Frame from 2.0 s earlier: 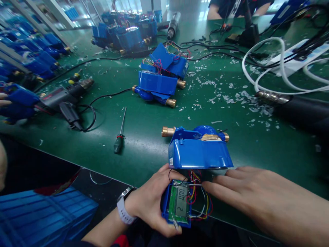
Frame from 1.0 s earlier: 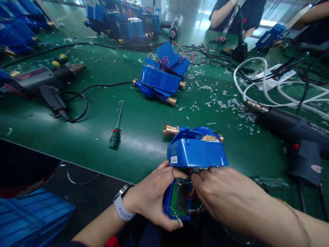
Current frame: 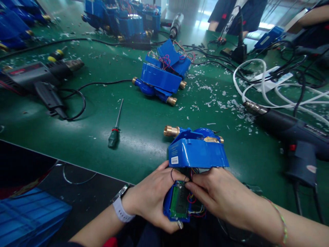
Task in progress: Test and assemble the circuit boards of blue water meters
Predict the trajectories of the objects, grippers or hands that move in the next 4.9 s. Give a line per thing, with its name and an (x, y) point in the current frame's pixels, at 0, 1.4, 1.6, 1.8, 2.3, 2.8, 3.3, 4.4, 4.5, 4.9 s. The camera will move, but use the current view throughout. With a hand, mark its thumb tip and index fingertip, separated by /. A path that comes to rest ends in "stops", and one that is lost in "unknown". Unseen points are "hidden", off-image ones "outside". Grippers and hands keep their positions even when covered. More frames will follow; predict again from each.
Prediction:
green-handled screwdriver: hidden hidden (219, 196) (219, 188) (213, 179) (214, 174) (213, 180) hidden hidden (201, 187)
left hand: (180, 231)/(188, 185) (179, 228)/(191, 182) stops

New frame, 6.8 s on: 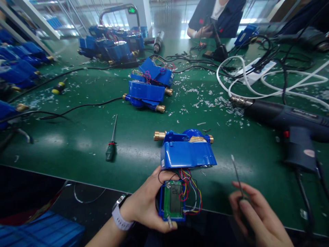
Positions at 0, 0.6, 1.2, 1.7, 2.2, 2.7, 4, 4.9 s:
blue water meter body: (187, 150) (187, 150) (187, 150) (186, 149) (179, 140) (173, 144) (167, 136) (173, 131)
LCD circuit board in blue tray: (172, 200) (177, 202) (204, 207) (214, 188) (204, 146) (191, 134) (184, 130) (182, 141)
left hand: (174, 232)/(177, 180) outside/(177, 175) (170, 208)/(175, 191) (173, 145)/(174, 125) (161, 120)/(165, 112) (161, 116)/(166, 115) (135, 121)/(146, 116) (169, 137)/(161, 129)

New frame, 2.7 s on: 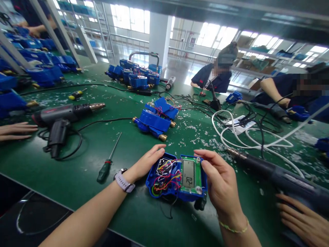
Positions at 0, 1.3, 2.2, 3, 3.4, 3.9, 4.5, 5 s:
blue water meter body: (170, 177) (170, 172) (176, 168) (181, 168) (182, 170) (179, 172) (178, 175) (173, 174)
LCD circuit board in blue tray: (191, 176) (184, 168) (182, 179) (177, 171) (170, 182) (204, 169) (210, 161) (202, 152)
left hand: (165, 149)/(168, 147) (146, 151)/(154, 147) (173, 174)/(164, 163) (167, 179)/(164, 171) (157, 167)/(158, 176) (155, 169)/(171, 154) (173, 186)/(177, 156) (178, 206)/(181, 171)
right hand: (201, 159)/(195, 154) (196, 161)/(191, 158) (188, 190)/(190, 171) (191, 185)/(187, 176) (182, 188)/(189, 171) (205, 178)/(196, 169) (228, 161)/(207, 156) (210, 160)/(200, 150)

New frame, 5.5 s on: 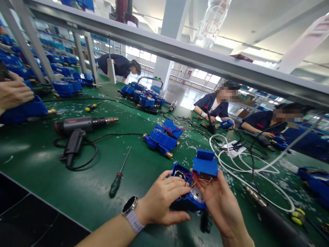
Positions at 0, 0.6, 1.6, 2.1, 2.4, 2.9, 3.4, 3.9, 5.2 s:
LCD circuit board in blue tray: (206, 164) (201, 167) (173, 174) (172, 175) (171, 174) (172, 178) (170, 185) hidden (181, 175)
left hand: (193, 223)/(193, 192) (191, 212)/(190, 186) (172, 179)/(172, 164) (167, 167)/(170, 166) (168, 170)/(170, 167) (168, 171)/(170, 168) (171, 193)/(172, 175) (173, 180)/(172, 159) (175, 176)/(173, 163)
right hand: (219, 167)/(204, 166) (210, 174)/(205, 163) (180, 179)/(180, 180) (183, 176)/(177, 178) (180, 177)/(179, 181) (193, 176)/(186, 178) (172, 198)/(173, 169) (192, 179)/(190, 165) (190, 182)/(192, 156)

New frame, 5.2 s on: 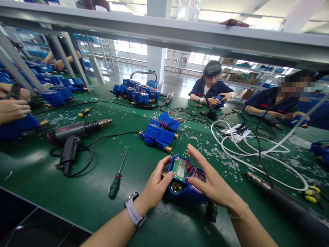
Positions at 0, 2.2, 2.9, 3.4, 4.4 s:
blue water meter body: (186, 183) (188, 179) (190, 180) (191, 176) (188, 183)
LCD circuit board in blue tray: (179, 168) (189, 172) (189, 173) (189, 170) (188, 175)
left hand: (172, 171)/(171, 157) (183, 177)/(181, 160) stops
right hand: (186, 176)/(187, 147) (201, 176)/(193, 168) (198, 187)/(194, 176) unknown

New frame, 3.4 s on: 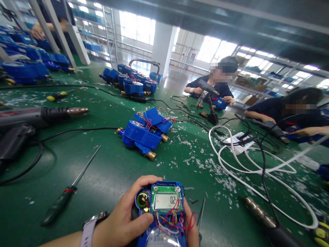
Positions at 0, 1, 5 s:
left hand: (152, 213)/(157, 182) (152, 213)/(157, 181) (157, 200)/(161, 174)

